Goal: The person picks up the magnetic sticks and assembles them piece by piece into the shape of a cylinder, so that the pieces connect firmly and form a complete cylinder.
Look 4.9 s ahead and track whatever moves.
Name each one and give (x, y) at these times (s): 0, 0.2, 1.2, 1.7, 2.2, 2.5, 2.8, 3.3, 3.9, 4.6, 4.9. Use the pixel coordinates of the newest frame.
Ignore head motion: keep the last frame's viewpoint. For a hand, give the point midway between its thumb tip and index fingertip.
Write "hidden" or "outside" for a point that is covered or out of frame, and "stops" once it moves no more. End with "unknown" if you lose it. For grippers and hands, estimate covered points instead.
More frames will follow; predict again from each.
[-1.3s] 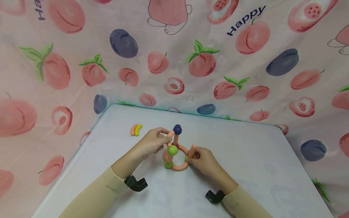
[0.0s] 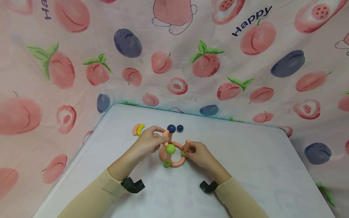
left hand: (168, 135) (167, 134) (162, 140) (165, 146) (165, 152) (166, 153) (166, 155) (167, 150) (168, 149) (162, 155) (175, 165)

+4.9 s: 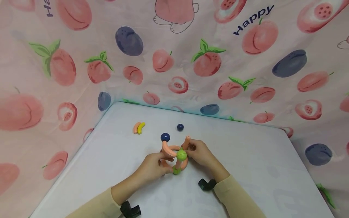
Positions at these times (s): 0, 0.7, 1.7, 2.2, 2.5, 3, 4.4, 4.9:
dark blue magnetic ball: (181, 127) (181, 127) (181, 127) (181, 127) (181, 127) (181, 127) (181, 128) (185, 135)
left hand: (175, 164) (180, 166) (169, 146) (168, 144) (167, 146) (168, 143) (182, 126) (184, 131)

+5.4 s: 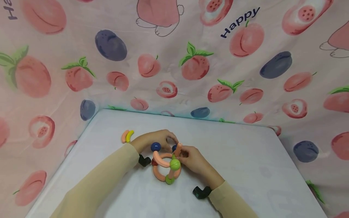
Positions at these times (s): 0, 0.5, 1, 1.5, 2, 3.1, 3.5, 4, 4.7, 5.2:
dark blue magnetic ball: (175, 148) (173, 148) (171, 148) (164, 136) (170, 135) stops
yellow curved magnetic stick: (129, 135) (129, 135) (129, 135) (129, 135) (129, 135) (129, 135) (129, 135) (134, 137) (144, 132) (158, 133)
left hand: (176, 149) (175, 149) (174, 150) (168, 137) (172, 134) (171, 133) (140, 125) (134, 135) (147, 133) (160, 132)
right hand: (176, 156) (176, 156) (176, 156) (174, 154) (168, 152) stops

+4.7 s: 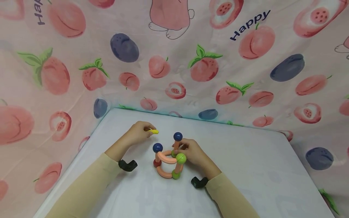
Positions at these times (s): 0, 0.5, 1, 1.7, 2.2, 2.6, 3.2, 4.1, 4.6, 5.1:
yellow curved magnetic stick: (153, 131) (166, 132) (167, 135) (167, 136) (165, 136) (165, 136) (165, 136) (165, 136) (166, 136) (167, 139)
peach curved magnetic stick: hidden hidden hidden hidden hidden (132, 134) (134, 133) (144, 136) (149, 136) (153, 135)
left hand: (155, 132) (167, 132) (168, 134) (168, 136) (154, 126) (136, 128) (134, 133) (147, 135) (153, 136) (155, 135)
right hand: (174, 149) (174, 150) (174, 149) (174, 149) (174, 149) (174, 149) (183, 152) (177, 172) (176, 173) (183, 173)

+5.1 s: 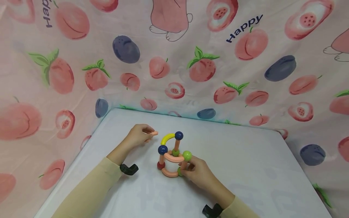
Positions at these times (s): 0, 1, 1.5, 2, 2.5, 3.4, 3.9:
magnetic stick and ball structure: (173, 157) (184, 159) (185, 157) (182, 155) (179, 155) stops
dark blue magnetic ball: (179, 136) (183, 138) (181, 136) (173, 137) (168, 138) stops
yellow curved magnetic stick: (167, 137) (173, 145) (175, 146) (172, 149) (170, 150) stops
peach curved magnetic stick: (153, 133) (164, 132) (169, 128) (175, 126) (179, 129) (180, 133) (178, 132)
left hand: (155, 133) (167, 131) (172, 127) (177, 125) (180, 126) (182, 131) (173, 129)
right hand: (182, 170) (193, 164) (195, 158) (191, 152) (185, 149) stops

